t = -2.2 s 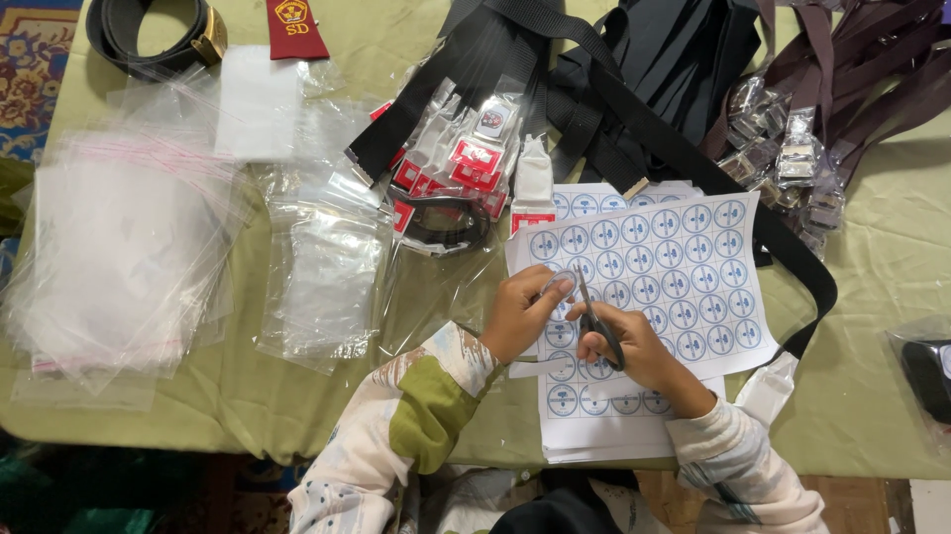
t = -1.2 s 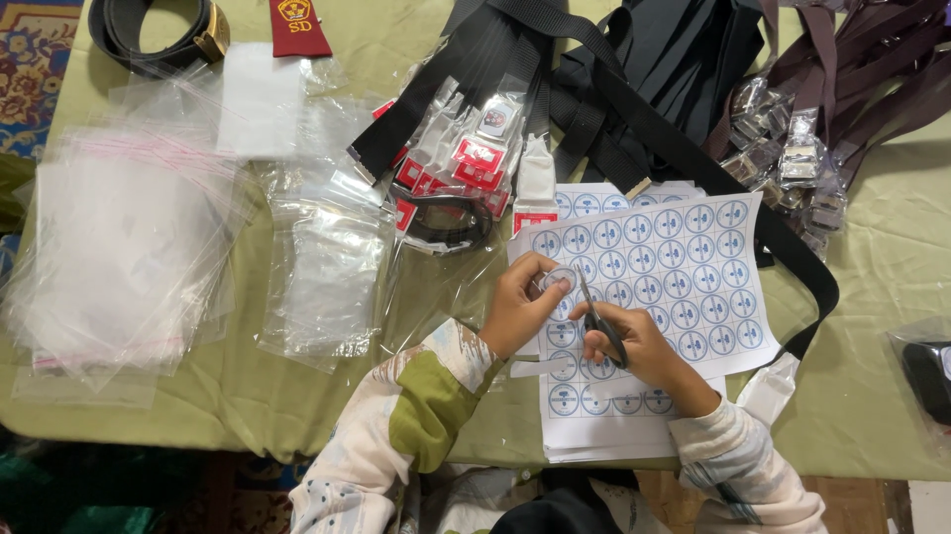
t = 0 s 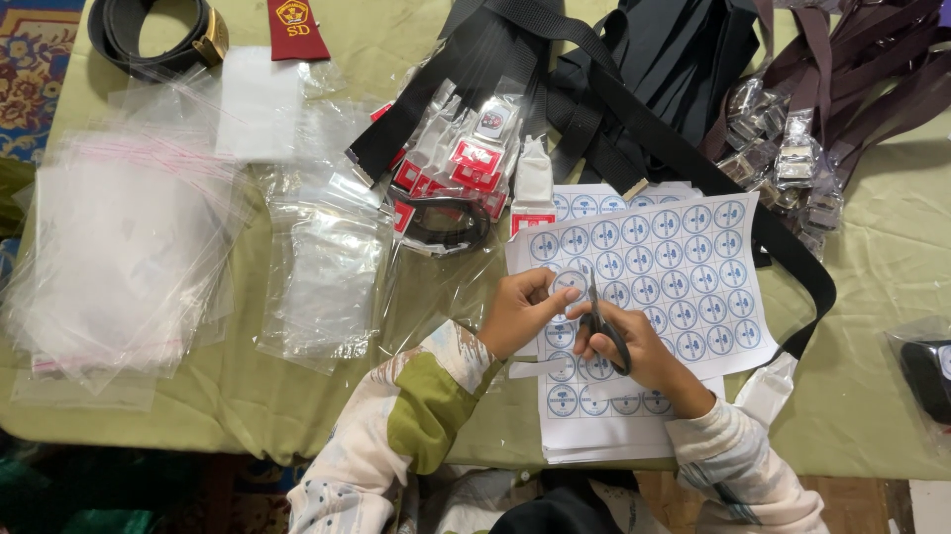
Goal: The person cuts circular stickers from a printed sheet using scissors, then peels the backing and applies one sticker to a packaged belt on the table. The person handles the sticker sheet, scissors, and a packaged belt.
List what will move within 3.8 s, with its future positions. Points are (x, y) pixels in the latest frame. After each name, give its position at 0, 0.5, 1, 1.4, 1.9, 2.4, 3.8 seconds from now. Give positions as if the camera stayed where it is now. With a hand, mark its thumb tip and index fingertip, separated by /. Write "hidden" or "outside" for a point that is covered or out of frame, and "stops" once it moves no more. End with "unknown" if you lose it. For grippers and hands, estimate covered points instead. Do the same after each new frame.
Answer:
black-handled scissors: (597, 319) (597, 319) (596, 319) (596, 319) (595, 318) (593, 316) (623, 286)
left hand: (571, 289)/(559, 301) (573, 296)/(563, 305) (570, 292)/(563, 303) (572, 293)/(566, 300) (571, 295)/(564, 301) (569, 293)/(561, 300) (553, 273)/(560, 267)
right hand: (591, 340)/(568, 317) (589, 338)/(568, 315) (588, 338)/(569, 314) (587, 339)/(569, 317) (585, 337)/(570, 318) (582, 337)/(569, 319) (643, 322)/(642, 261)

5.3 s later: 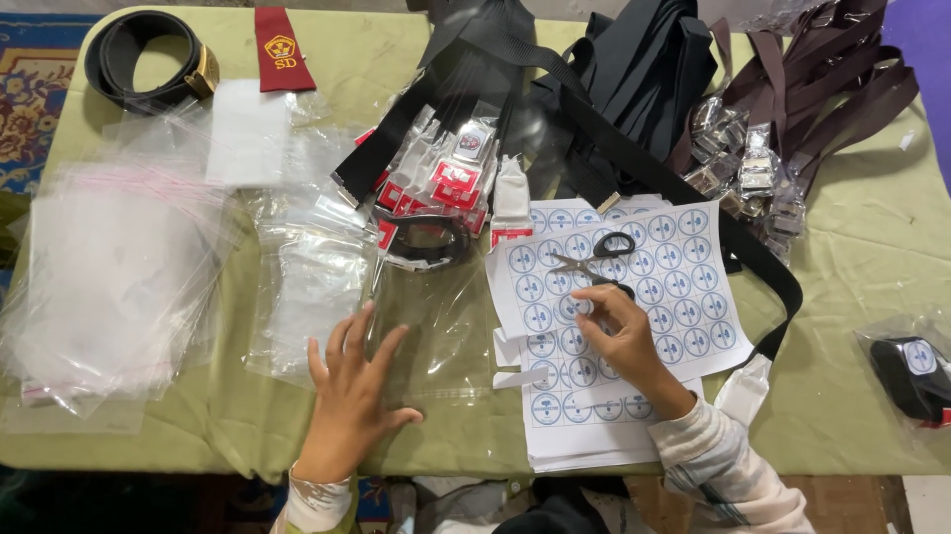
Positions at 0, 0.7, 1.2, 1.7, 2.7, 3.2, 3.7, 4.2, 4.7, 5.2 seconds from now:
round blue-and-white sticker: (581, 306) (588, 330) hidden hidden (630, 395) (601, 403) (542, 364) (518, 375) (502, 325) (491, 312)
coiled black belt with red buckle in clear bag: (426, 245) (433, 257) (445, 289) (452, 301) (450, 306) (450, 306) (454, 310) (455, 311) (465, 329) (463, 331)
left hand: (419, 424)/(405, 327) (487, 378)/(474, 379) (562, 382)/(576, 366) (587, 399)/(604, 385) (587, 376)/(597, 369) (586, 380)/(594, 372) (611, 402)/(614, 408) (615, 410)/(618, 407) (650, 449)/(645, 451) (440, 327)/(407, 325)
right hand: (579, 317)/(573, 298) (598, 342)/(596, 329) (568, 412)/(563, 420) (584, 386)/(566, 360) (607, 409)/(620, 386) (602, 409)/(597, 379) (574, 391)/(541, 358) (561, 400)/(543, 347) (514, 367)/(505, 317) (509, 347)/(489, 303)

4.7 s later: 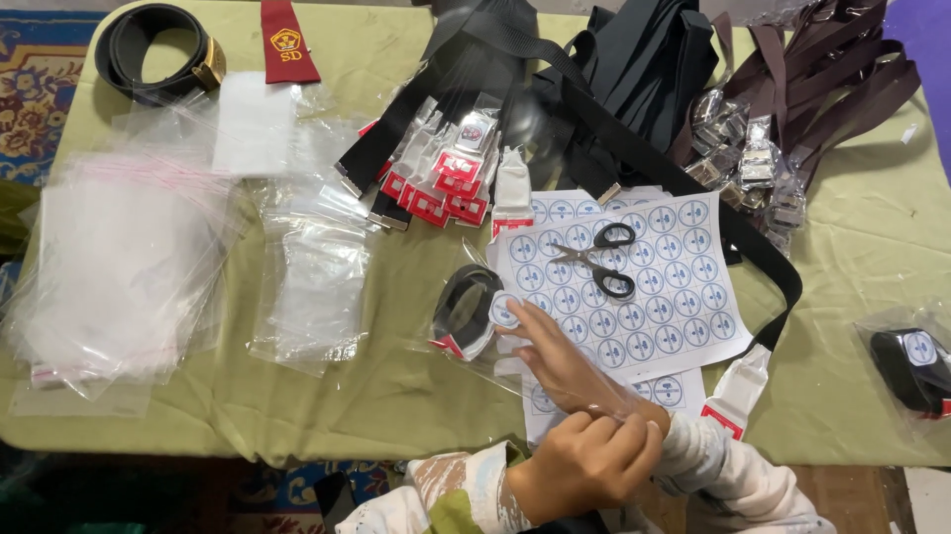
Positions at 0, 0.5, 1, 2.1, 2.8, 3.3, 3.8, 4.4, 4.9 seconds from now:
round blue-and-white sticker: (505, 310) (494, 298) (522, 277) (541, 241) (539, 234) (531, 232) stops
coiled black belt with red buckle in clear bag: (468, 313) (465, 318) (486, 300) (520, 266) (514, 261) (516, 260) (517, 266) (513, 259) (518, 270)
left hand: (649, 427)/(645, 430) (443, 313)/(410, 311) (476, 281)/(490, 264) (498, 242)/(521, 233) (493, 224)/(529, 231) (490, 221)/(531, 238) (491, 231)/(524, 247) (494, 211)/(535, 239) (497, 231)/(526, 260)
right hand: (517, 351)/(508, 302) (512, 332)/(492, 290) (550, 314)/(524, 261) (551, 254)/(553, 223) (575, 265)/(540, 237) (571, 263)/(533, 226) (577, 271)/(531, 230) (578, 273)/(536, 224) (580, 272)/(538, 224)

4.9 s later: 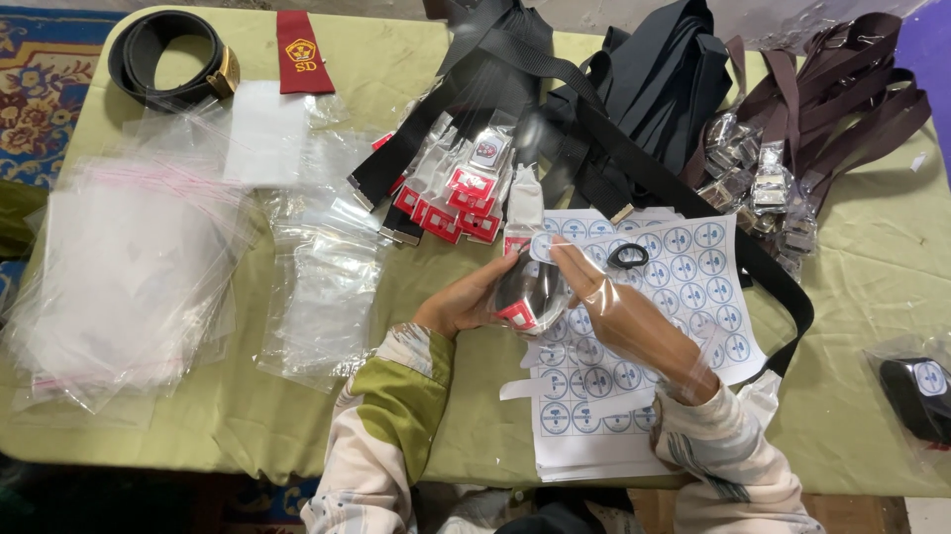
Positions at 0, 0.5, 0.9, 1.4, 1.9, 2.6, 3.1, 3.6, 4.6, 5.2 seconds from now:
round blue-and-white sticker: (545, 248) (540, 248) (539, 247) (545, 251) (530, 239) (462, 218) (494, 262) (525, 306) hidden (534, 307)
coiled black belt with red buckle in clear bag: (532, 289) (533, 290) (530, 286) (532, 291) (532, 281) (495, 240) (587, 297) (555, 298) (560, 267) (572, 290)
left hand: (511, 249)/(539, 279) (514, 250)/(543, 267) (519, 260)/(535, 249) (522, 264)/(540, 249) (513, 259)/(531, 244) (479, 238)/(505, 210) (540, 314)/(539, 241) (521, 251)/(515, 253) (512, 254)/(500, 253) (504, 279)/(492, 272)
right hand: (597, 295)/(554, 245) (600, 298)/(539, 250) (608, 302)/(550, 253) (615, 305)/(567, 261) (617, 296)/(581, 256) (567, 260)/(564, 247) (642, 248)/(636, 245) (616, 256)/(610, 259) (640, 262)/(634, 270) (659, 299)/(647, 288)

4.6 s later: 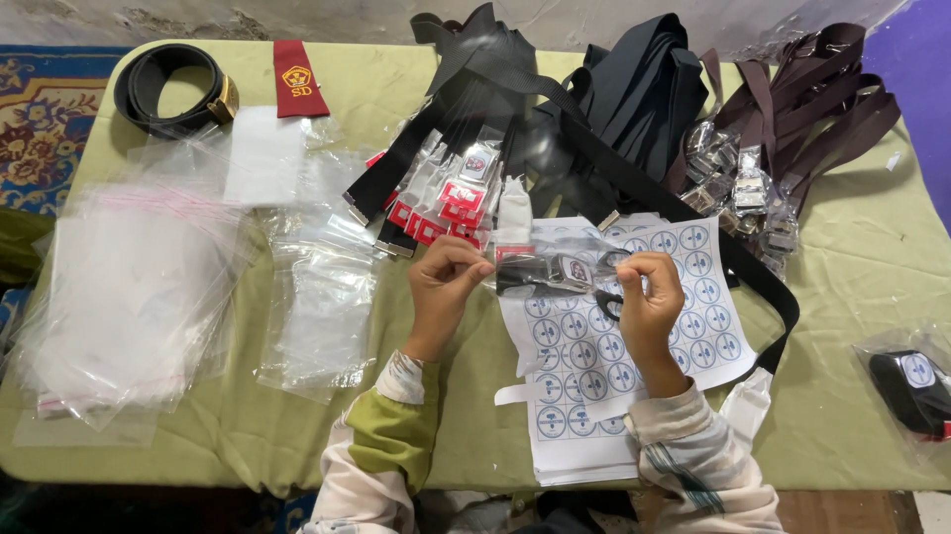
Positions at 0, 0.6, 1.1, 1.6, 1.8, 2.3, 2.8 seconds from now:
round blue-and-white sticker: hidden (524, 312) (551, 329) (547, 309) (535, 296) (530, 294) (528, 291)
coiled black belt with red buckle in clear bag: (547, 273) (559, 294) (576, 312) (570, 299) (563, 288) (551, 282) (548, 281)
left hand: (500, 262)/(489, 261) (494, 286)/(482, 280) (496, 281)/(515, 259) (541, 316)/(536, 277) (536, 296)/(528, 264) (526, 308)/(514, 260) (527, 303)/(513, 247)
right hand: (623, 265)/(620, 274) (642, 299)/(632, 290) (667, 269)/(650, 272) (657, 253)/(643, 258) (653, 253)/(633, 239) (569, 317)/(581, 244) (572, 299)/(574, 263)

